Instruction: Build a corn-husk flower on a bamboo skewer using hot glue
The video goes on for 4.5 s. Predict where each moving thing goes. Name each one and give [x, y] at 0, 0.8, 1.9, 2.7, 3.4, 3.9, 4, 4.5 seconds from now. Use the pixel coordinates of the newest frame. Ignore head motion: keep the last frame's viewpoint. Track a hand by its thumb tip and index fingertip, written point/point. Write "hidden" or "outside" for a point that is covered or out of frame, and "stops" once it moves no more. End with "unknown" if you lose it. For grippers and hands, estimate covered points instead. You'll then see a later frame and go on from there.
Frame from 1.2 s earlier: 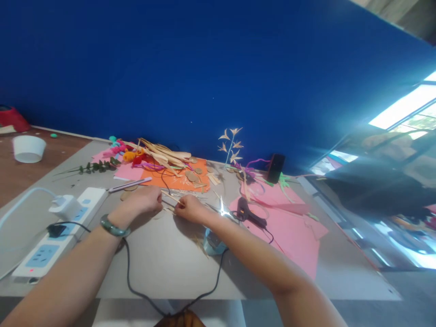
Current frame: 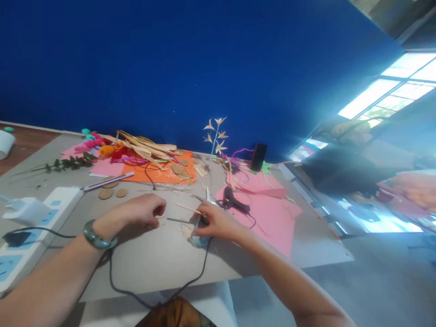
bamboo skewer: [198, 213] [252, 199] [195, 206] [199, 196] [198, 190] [191, 205] [191, 201] [197, 197]
light blue ribbon: [200, 236] [229, 204] [244, 198] stops
corn husk petal: hidden hidden hidden [183, 204] [187, 195] [186, 200] [187, 200] [186, 196]
left hand: [153, 223]/[157, 217] [182, 229]/[185, 225] [180, 219]/[181, 220] [182, 206]/[182, 203] [185, 195]/[181, 199] [189, 198]/[185, 205] [189, 199]/[186, 205] [187, 197]/[181, 201]
right hand: [195, 235]/[196, 222] [243, 201]/[247, 208] [198, 220]/[194, 217] [195, 198]/[196, 201] [197, 191]/[197, 194] [185, 199]/[191, 206] [186, 199]/[192, 206] [194, 190]/[200, 200]

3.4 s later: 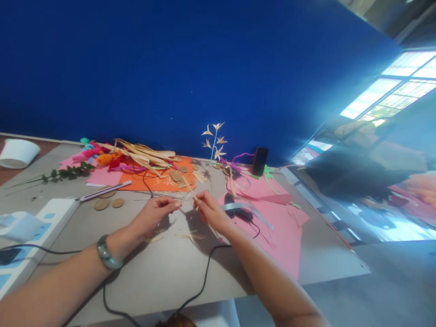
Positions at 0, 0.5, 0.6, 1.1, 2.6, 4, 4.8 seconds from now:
bamboo skewer: [196, 199] [188, 215] [188, 211] [195, 207] [190, 220] [197, 202] [188, 215]
corn husk petal: [184, 204] [183, 210] [184, 210] [183, 206] [154, 232] hidden hidden
left hand: [182, 204]/[178, 209] [186, 208]/[182, 215] [186, 209]/[184, 216] [184, 207]/[178, 211] [155, 226]/[156, 229] [183, 213]/[179, 216] [186, 214]/[183, 219]
right hand: [195, 199]/[195, 203] [182, 209]/[188, 217] [183, 209]/[190, 216] [191, 199]/[198, 209] [196, 229]/[197, 232] [189, 204]/[191, 204] [182, 209]/[191, 220]

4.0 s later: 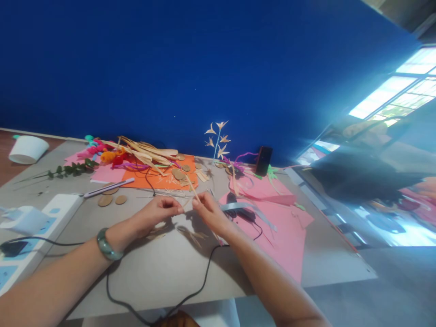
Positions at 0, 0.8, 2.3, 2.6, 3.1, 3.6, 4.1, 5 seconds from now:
bamboo skewer: [200, 201] [190, 214] [189, 214] [192, 213] [196, 210] [190, 214] [199, 209] [193, 216]
right hand: [191, 202]/[193, 203] [184, 207]/[193, 218] [182, 205]/[186, 218] [185, 203]/[190, 216] [187, 202]/[192, 208] [182, 206]/[187, 221] [194, 197]/[198, 212] [186, 206]/[193, 223]

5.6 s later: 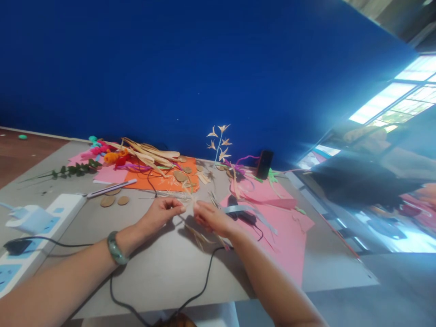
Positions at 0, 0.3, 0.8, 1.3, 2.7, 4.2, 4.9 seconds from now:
bamboo skewer: [202, 211] [193, 218] [217, 206] [205, 215] [192, 225] [206, 209] [208, 208]
corn husk petal: [189, 207] [189, 212] [185, 207] [181, 201] hidden hidden hidden
left hand: [186, 208]/[180, 212] [189, 213]/[184, 216] [183, 207]/[178, 209] [175, 204]/[175, 206] [183, 213]/[180, 212] [188, 211]/[183, 217] [187, 205]/[186, 221]
right hand: [194, 202]/[199, 214] [186, 210]/[194, 229] [207, 192]/[212, 209] [205, 230]/[204, 229] [188, 244]/[189, 237] [195, 208]/[192, 201] [193, 207]/[193, 210]

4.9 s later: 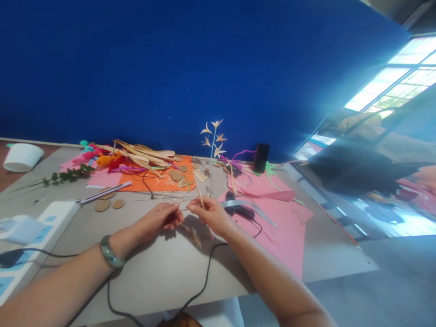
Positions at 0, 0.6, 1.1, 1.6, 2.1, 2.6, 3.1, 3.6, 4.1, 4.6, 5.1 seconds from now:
bamboo skewer: [203, 206] [195, 207] [187, 214] [190, 214] [201, 203] [188, 215] [200, 210] [202, 209] [200, 209] [186, 214] [188, 215]
left hand: [182, 205]/[182, 221] [182, 209]/[178, 215] [186, 214]/[179, 221] [184, 214]/[180, 221] [184, 211]/[179, 218] [187, 217]/[181, 224] [183, 210]/[180, 217] [183, 215]/[179, 222] stops
right hand: [188, 207]/[189, 209] [192, 204]/[189, 206] [181, 209]/[187, 221] [186, 207]/[190, 220] [195, 200]/[200, 207] [183, 211]/[189, 225] [186, 214]/[187, 205] [188, 207]/[193, 208] [186, 207]/[192, 212] [182, 214]/[184, 214] [186, 208]/[189, 215]

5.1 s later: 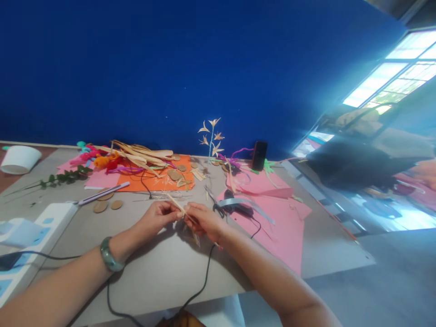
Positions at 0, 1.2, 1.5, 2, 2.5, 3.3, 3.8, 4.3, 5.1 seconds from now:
bamboo skewer: [187, 214] [188, 218] [190, 217] [198, 210] [190, 219] [188, 218] [202, 214] [191, 212] [197, 210]
corn husk petal: [182, 213] [185, 209] [182, 212] [185, 206] [185, 212] [185, 208] [183, 205] [172, 199] hidden
left hand: [183, 214]/[180, 218] [183, 214]/[178, 219] [183, 214]/[178, 219] [180, 210]/[175, 216] [183, 215]/[181, 220] [183, 213]/[178, 218] [178, 208]/[173, 213] [168, 203]/[167, 206] [179, 215]/[179, 219]
right hand: [185, 207]/[188, 215] [178, 211]/[186, 227] [182, 206]/[190, 223] [188, 204]/[192, 211] [181, 207]/[190, 225] [178, 212]/[186, 228] [191, 196]/[201, 212] [189, 220]/[186, 219] [187, 213]/[188, 214]

